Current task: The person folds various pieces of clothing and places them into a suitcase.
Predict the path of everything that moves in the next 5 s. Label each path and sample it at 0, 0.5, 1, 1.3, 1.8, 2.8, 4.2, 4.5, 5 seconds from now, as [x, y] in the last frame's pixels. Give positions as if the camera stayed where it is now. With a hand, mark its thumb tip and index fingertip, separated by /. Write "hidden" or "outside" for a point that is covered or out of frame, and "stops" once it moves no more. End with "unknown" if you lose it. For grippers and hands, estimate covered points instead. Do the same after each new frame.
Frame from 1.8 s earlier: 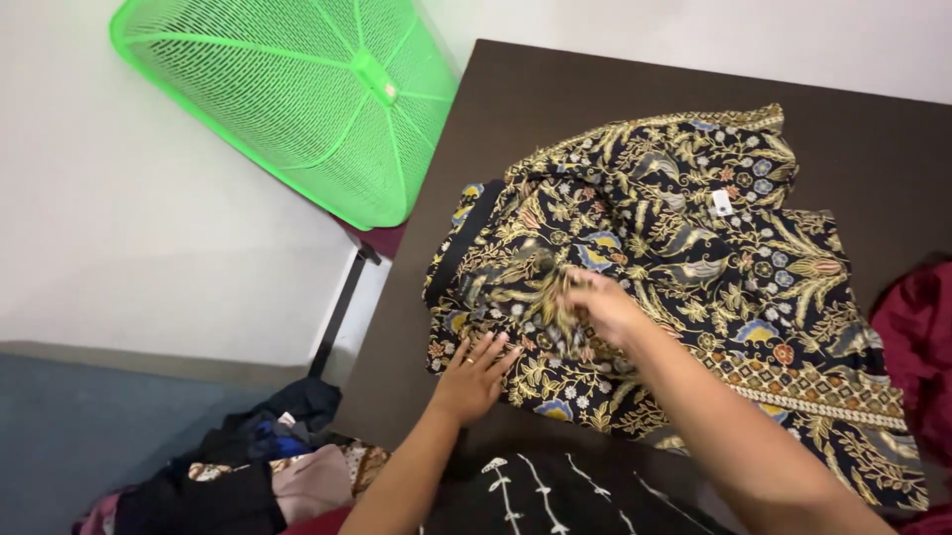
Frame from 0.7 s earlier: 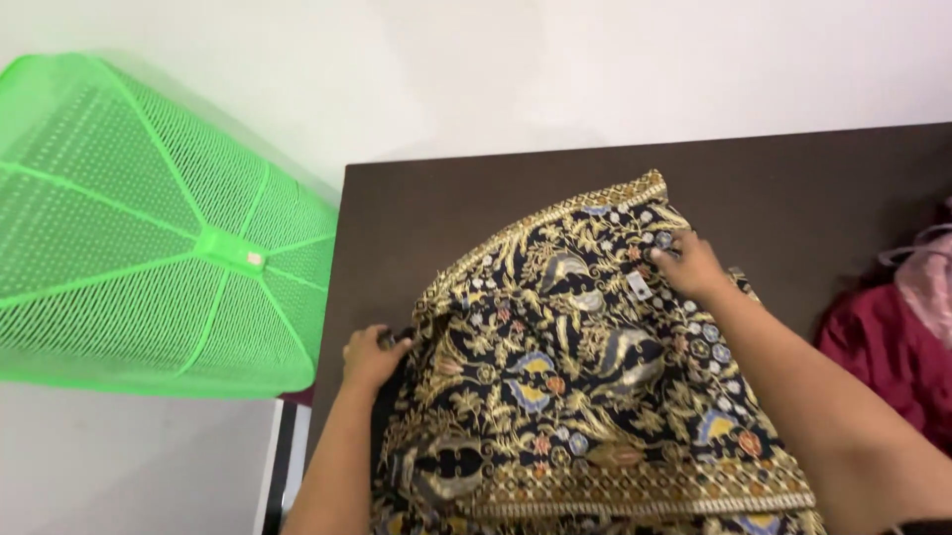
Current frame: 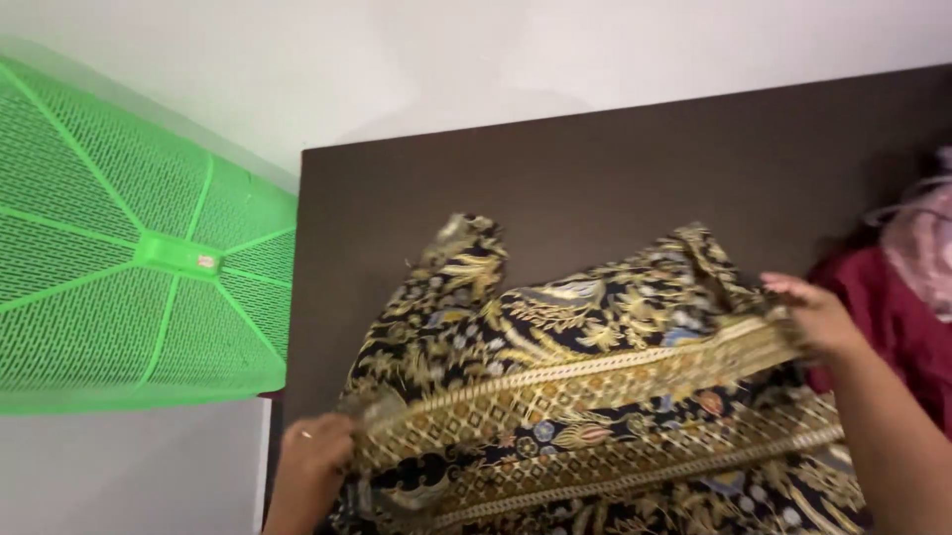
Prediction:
left hand: [333, 444]/[343, 443] [350, 478]/[358, 443] [396, 412]/[404, 406] [427, 385]/[417, 356] [381, 292]/[374, 296] [431, 392]/[437, 373] [336, 460]/[304, 429] [316, 452]/[291, 437] [365, 448]/[381, 436]
right hand: [767, 307]/[759, 289] [717, 296]/[730, 292] [684, 221]/[675, 226] [686, 222]/[696, 211] [745, 224]/[758, 222] [721, 369]/[708, 329] [794, 383]/[781, 367] [804, 381]/[787, 369] [823, 388]/[814, 376]

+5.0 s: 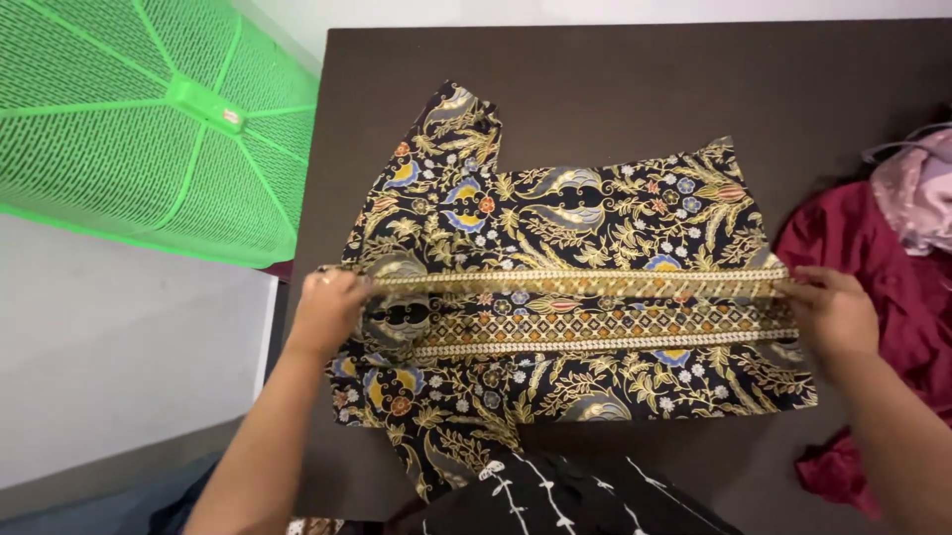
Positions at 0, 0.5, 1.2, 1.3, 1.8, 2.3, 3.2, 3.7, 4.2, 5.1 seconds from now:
black and gold batik shirt: [550, 302] [550, 315] [549, 308] [549, 308] [563, 320] [540, 315] [524, 321] [528, 321] [530, 313] [536, 318]
left hand: [360, 301]/[375, 293] [390, 316]/[398, 306] [518, 278]/[515, 247] [475, 274]/[455, 249] [387, 211]/[374, 210] [355, 261]/[336, 229] [359, 345]/[352, 344] [383, 317]/[391, 331] [370, 312]/[379, 312] [388, 322]/[380, 328]
right hand: [789, 298]/[783, 287] [789, 302]/[777, 291] [556, 280]/[548, 251] [595, 247]/[602, 220] [714, 191]/[733, 188] [687, 214]/[713, 190] [408, 339]/[409, 307] [421, 323]/[409, 307] [458, 319]/[447, 295] [599, 320]/[595, 302]

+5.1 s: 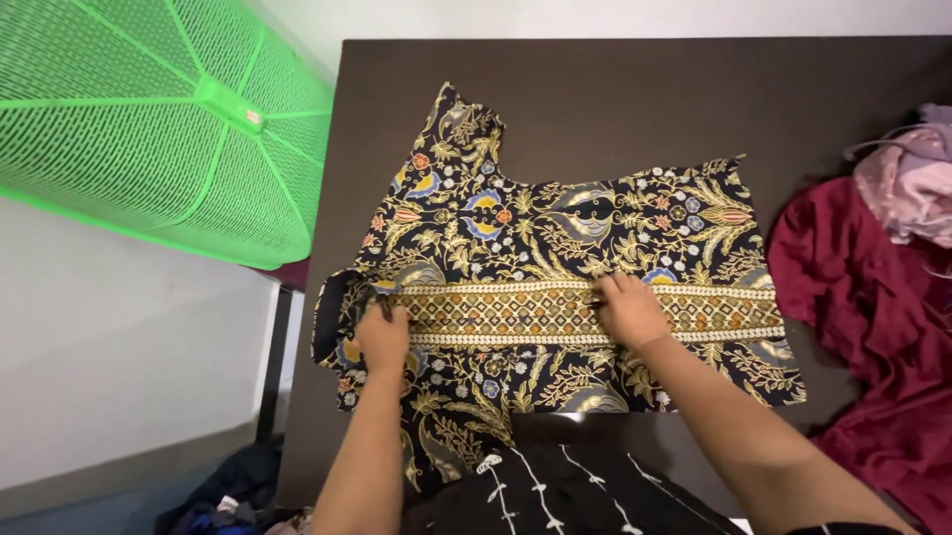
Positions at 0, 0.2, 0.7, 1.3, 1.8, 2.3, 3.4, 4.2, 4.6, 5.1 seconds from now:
black and gold batik shirt: [543, 305] [548, 308] [551, 308] [561, 294] [561, 294] [561, 294] [556, 304] [561, 300] [557, 293] [557, 293]
left hand: [398, 307]/[390, 314] [400, 308]/[392, 317] [405, 309]/[392, 320] [538, 255]/[539, 231] [445, 203]/[411, 190] [430, 171]/[406, 153] [407, 399]/[390, 409] [476, 327]/[471, 295] [499, 286]/[496, 256] [429, 185]/[388, 177]
right hand: [604, 306]/[600, 289] [638, 301]/[628, 293] [710, 325]/[707, 315] [597, 270]/[588, 248] [680, 208]/[702, 190] [720, 187]/[743, 164] [499, 378]/[503, 383] [480, 347]/[476, 308] [521, 286]/[523, 250] [723, 181]/[758, 158]

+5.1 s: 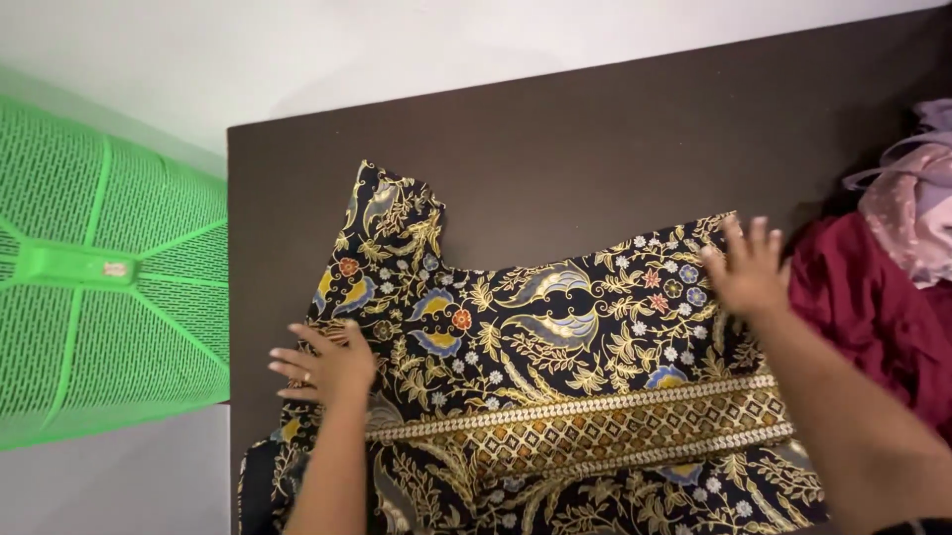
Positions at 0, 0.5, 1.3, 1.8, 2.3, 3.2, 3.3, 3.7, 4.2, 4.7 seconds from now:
black and gold batik shirt: [535, 416] [545, 406] [535, 436] [536, 442] [538, 440] [538, 437] [543, 440] [543, 440] [543, 440] [531, 434]
left hand: [350, 317]/[297, 317] [342, 288]/[313, 289] [347, 402]/[347, 395] [297, 389]/[287, 388] [292, 370]/[297, 382] [309, 360]/[295, 356] [385, 355]/[367, 328] [427, 357]/[404, 327] [387, 389]/[364, 353] [342, 464]/[353, 449]
right hand: [697, 250]/[730, 214] [746, 268]/[745, 246] [654, 376]/[654, 344] [744, 331]/[753, 319] [769, 292]/[778, 301] [712, 286]/[732, 287] [628, 316]/[636, 293] [715, 308]/[739, 283] [679, 348]/[698, 312] [472, 517]/[432, 522]

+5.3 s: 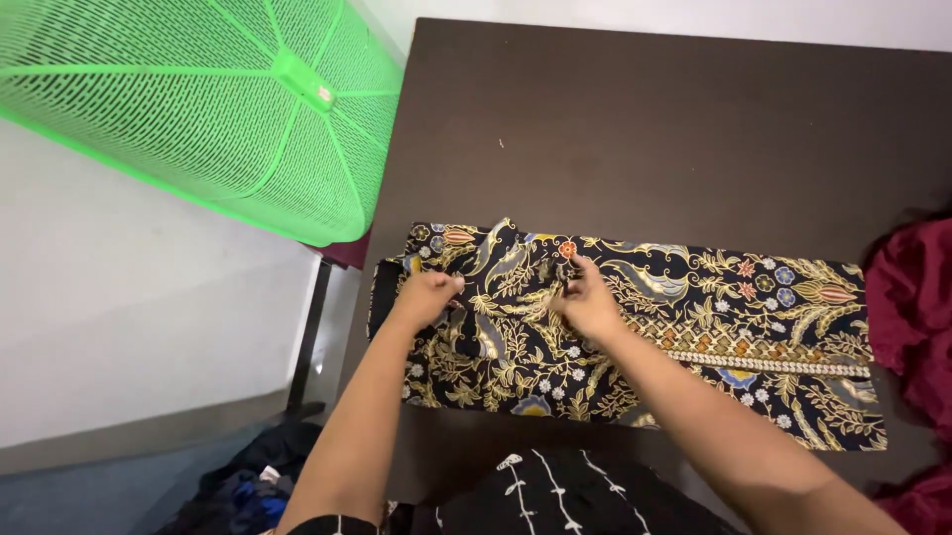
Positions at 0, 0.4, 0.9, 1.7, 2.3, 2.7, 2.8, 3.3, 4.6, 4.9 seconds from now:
black and gold batik shirt: [622, 334] [611, 336] [600, 336] [610, 334] [628, 326] [631, 338] [637, 338] [646, 340] [598, 329] [607, 331]
left hand: [460, 281]/[456, 289] [457, 277]/[445, 285] [452, 277]/[439, 286] [531, 328]/[505, 270] [599, 333]/[600, 304] [636, 358]/[621, 348] [635, 350]/[621, 338] [622, 344]/[618, 331] [761, 356]/[760, 314] [781, 348]/[773, 305]
right hand: [548, 296]/[571, 254] [544, 274]/[563, 253] [532, 273]/[551, 262] [565, 310]/[578, 269] [818, 363]/[835, 337] [858, 401]/[869, 394] [877, 376]/[875, 374] [871, 377]/[899, 368] [838, 336]/[873, 347] [864, 328]/[842, 342]

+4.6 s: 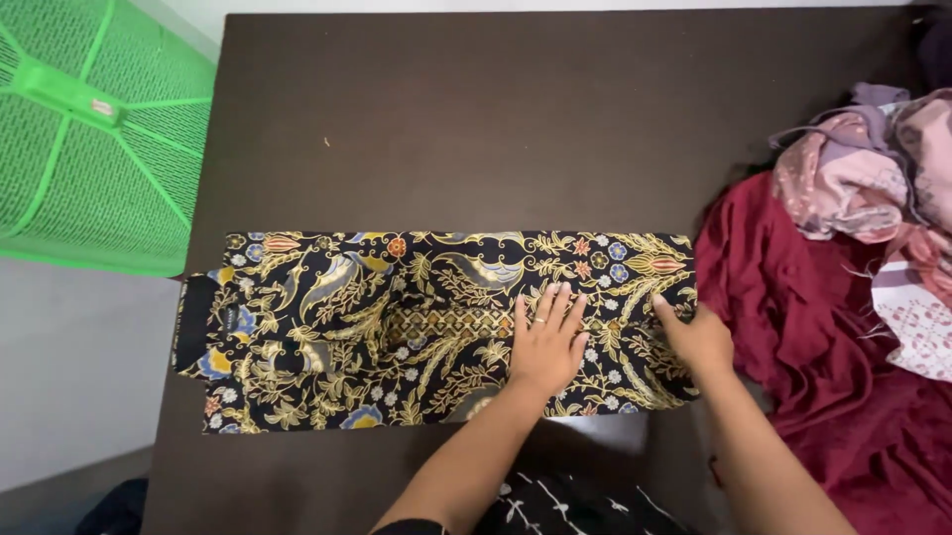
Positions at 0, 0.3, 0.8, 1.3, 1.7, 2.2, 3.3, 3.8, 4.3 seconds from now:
black and gold batik shirt: [446, 328] [448, 330] [384, 333] [382, 326] stops
left hand: [584, 334]/[581, 294] [597, 324]/[589, 284] [472, 285]/[512, 295] [449, 292]/[430, 263] [452, 312]/[432, 314] [442, 320]/[423, 319] [529, 378]/[531, 339] [476, 348]/[468, 308] [474, 267]/[457, 230]
right hand: [655, 304]/[692, 308] [670, 295]/[662, 308] [504, 340]/[502, 292] [516, 302]/[524, 264] [524, 253]/[522, 223] [524, 256]/[530, 221] [529, 439]/[527, 421] [493, 322]/[495, 281] [506, 291]/[508, 254]

